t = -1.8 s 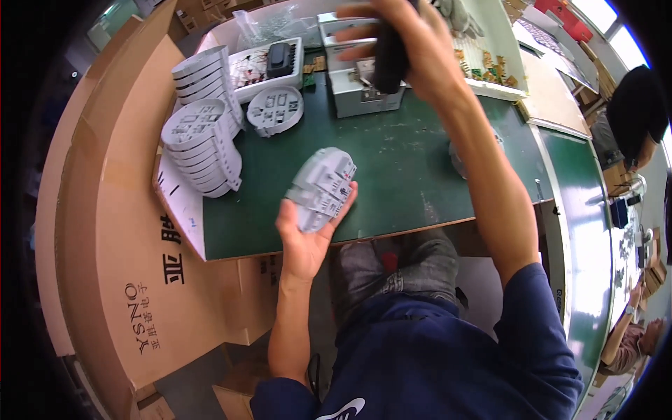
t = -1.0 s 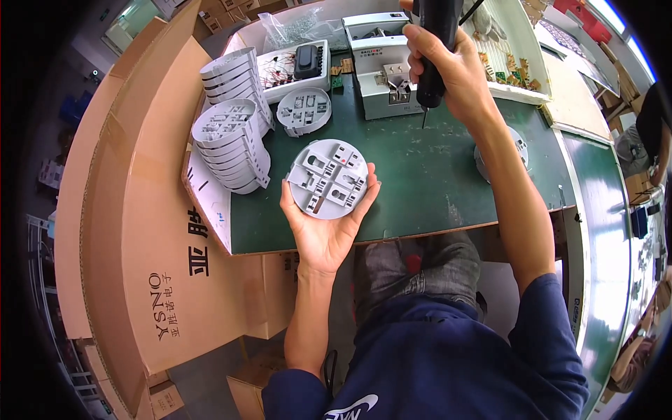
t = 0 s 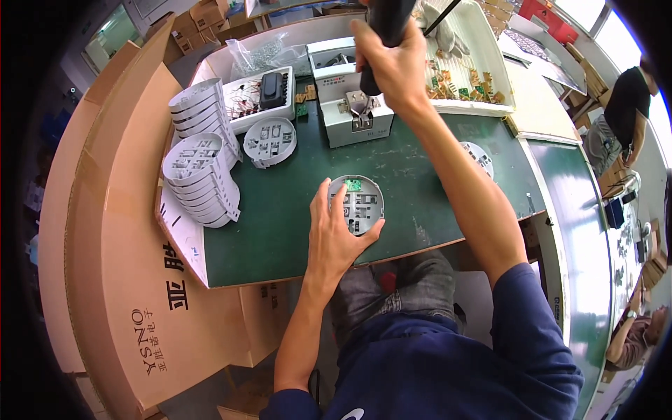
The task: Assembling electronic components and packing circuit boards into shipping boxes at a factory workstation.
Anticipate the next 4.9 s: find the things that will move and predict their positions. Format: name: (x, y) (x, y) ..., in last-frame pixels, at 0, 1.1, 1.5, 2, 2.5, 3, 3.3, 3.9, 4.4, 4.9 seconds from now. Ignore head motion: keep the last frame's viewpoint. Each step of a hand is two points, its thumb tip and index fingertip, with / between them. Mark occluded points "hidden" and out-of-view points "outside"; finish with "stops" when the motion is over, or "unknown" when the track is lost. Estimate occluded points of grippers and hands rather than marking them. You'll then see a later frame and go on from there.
black electric screwdriver: (384, 31) (357, 91) (354, 99) (348, 91) (343, 49) (248, 154) stops
round gray socket housing: (355, 205) (358, 204) (358, 203) (358, 203) (350, 204) (422, 190) (469, 155) (465, 163) (473, 161) (578, 184)
short stack of round gray socket housings: (475, 163) (475, 163) (475, 163) (475, 163) (475, 163) (475, 163) (475, 163) (463, 182) (470, 178) (571, 194)
left hand: (375, 223)/(341, 186) (382, 220)/(345, 183) (382, 220)/(344, 184) (381, 220)/(344, 182) (375, 227)/(317, 173) (414, 247)/(370, 177) (414, 198)/(390, 159) (460, 164)/(436, 148) (460, 166)/(443, 148) (435, 185)/(420, 156)
right hand: (352, 23)/(365, 28) (323, 116)/(324, 80) (317, 129)/(323, 105) (314, 120)/(320, 105) (338, 87)/(343, 65) (424, 219)/(409, 165) (455, 192)/(463, 124) (474, 168)/(482, 147) (483, 160)/(475, 146) (582, 183)/(577, 184)

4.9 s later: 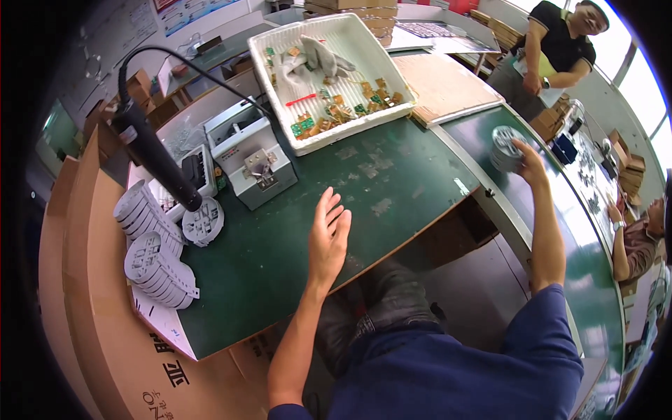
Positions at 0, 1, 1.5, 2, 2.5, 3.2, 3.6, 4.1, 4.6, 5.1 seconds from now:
round gray socket housing: (509, 141) (530, 160) stops
short stack of round gray socket housings: (505, 153) (525, 169) stops
clear labeled bag of screws: (189, 131) (189, 131) (189, 131) (189, 131) (189, 131) (189, 131) (214, 119) (205, 85) (200, 66) (169, 36)
left hand: (347, 213)/(328, 190) (239, 305)/(225, 285) (245, 295)/(237, 279) (179, 282)/(175, 269) (159, 135)/(156, 135) (194, 163)/(195, 149) (200, 159)/(196, 160) (190, 106)/(188, 118) (178, 80)/(183, 93) (133, 57)/(136, 72)
right hand: (512, 138)/(507, 142) (304, 241)/(295, 236) (303, 239)/(294, 233) (322, 273)/(308, 268) (328, 274)/(313, 270) (330, 280)/(315, 272) (328, 278)/(314, 271) (328, 281)/(314, 273) (326, 277)/(312, 269) (207, 294)/(191, 272)

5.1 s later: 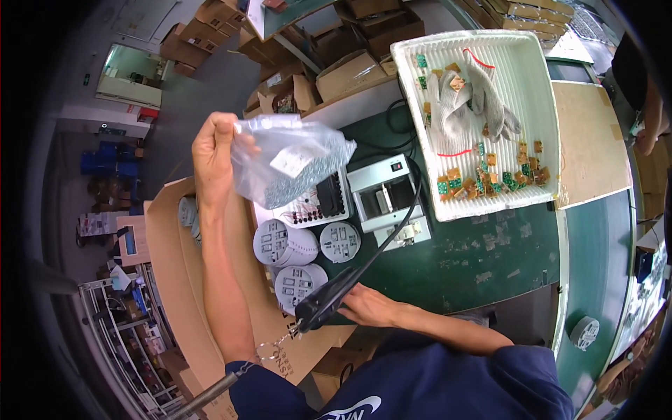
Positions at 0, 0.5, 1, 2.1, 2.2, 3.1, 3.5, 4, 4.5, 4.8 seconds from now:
clear labeled bag of screws: (291, 161) (294, 240) (305, 252) (322, 254) (317, 260) (314, 263) (317, 256) (308, 242) (321, 229) (323, 230)
left hand: (219, 120)/(236, 131) (236, 219)/(243, 226) (252, 228)/(259, 235) (313, 249)/(312, 230) (305, 255)/(302, 239) (289, 230)/(289, 232) (276, 219)/(283, 211) (288, 281)/(291, 252) (281, 243)/(293, 248) (284, 237)/(297, 247)
right hand: (346, 313)/(334, 297) (318, 275)/(337, 236) (321, 264)/(321, 243) (335, 261)/(329, 252) (331, 266)/(326, 255) (326, 271)/(324, 258) (325, 269)/(324, 258) (337, 263)/(319, 265) (338, 261)/(322, 269) (346, 261)/(338, 260)

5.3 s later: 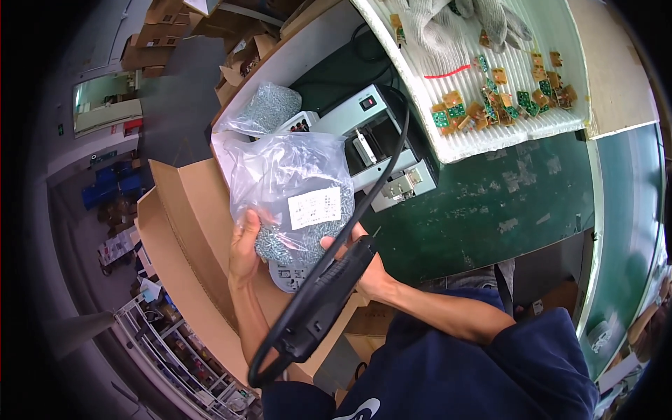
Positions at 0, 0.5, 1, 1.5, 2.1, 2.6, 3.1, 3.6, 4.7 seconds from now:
clear labeled bag of screws: (294, 197) (293, 191) (298, 193) (297, 194) (294, 194) (291, 204) (293, 207) (291, 205) (306, 168)
left hand: (245, 210)/(265, 214) (242, 191)/(259, 211) (269, 197)/(274, 203) (264, 192)/(270, 175) (260, 193)/(269, 178) (255, 203)/(264, 190) (257, 209)/(266, 197) (256, 212)/(262, 197) (274, 158)/(288, 153)
right hand: (322, 239)/(327, 212) (329, 230)/(335, 199) (334, 226)/(332, 198) (333, 226)/(333, 196) (329, 227)/(328, 197) (327, 231)/(329, 202) (328, 230)/(340, 193) (328, 229)/(338, 190) (342, 211)/(341, 184)

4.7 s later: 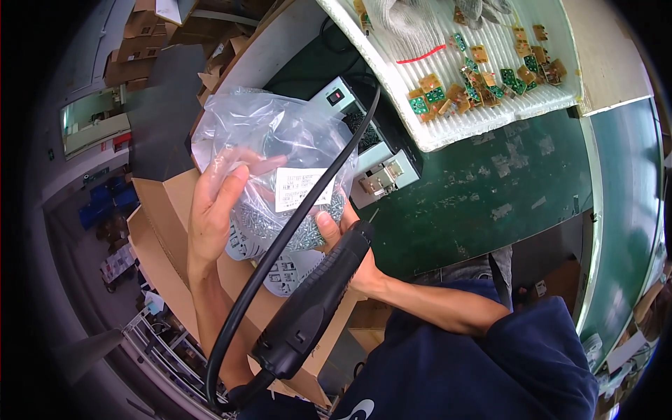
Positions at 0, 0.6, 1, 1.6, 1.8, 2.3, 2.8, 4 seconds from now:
clear labeled bag of screws: (278, 171) (277, 171) (277, 175) (277, 172) (279, 171) (276, 172) (278, 175) (183, 226)
right hand: (320, 213)/(320, 183) (319, 214)/(312, 188) (319, 216)/(316, 187) (317, 220)/(314, 189) (317, 218)/(313, 190) (317, 219)/(311, 191) (319, 217)/(323, 183) (305, 259)/(307, 218)

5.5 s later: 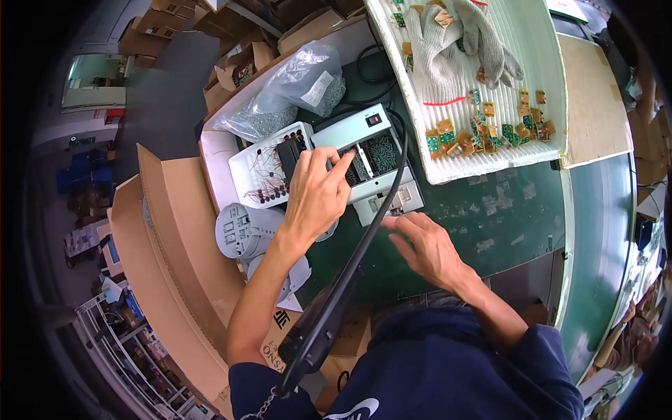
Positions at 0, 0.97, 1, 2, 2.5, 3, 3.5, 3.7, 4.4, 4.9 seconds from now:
left hand: (335, 178)/(348, 157) (364, 192)/(360, 176) (363, 191)/(358, 176) (353, 180)/(348, 167) (359, 184)/(357, 172) (349, 188)/(347, 172) (353, 187)/(349, 178) (366, 191)/(361, 182) (301, 175)/(303, 155) (279, 284)/(238, 268)
right hand: (395, 239)/(387, 225) (397, 249)/(390, 236) (397, 249)/(390, 236) (403, 251)/(398, 241) (403, 251)/(401, 242) (404, 251)/(400, 243) (407, 252)/(400, 240) (405, 253)/(398, 240) (405, 251)/(398, 240) (414, 257)/(405, 247)

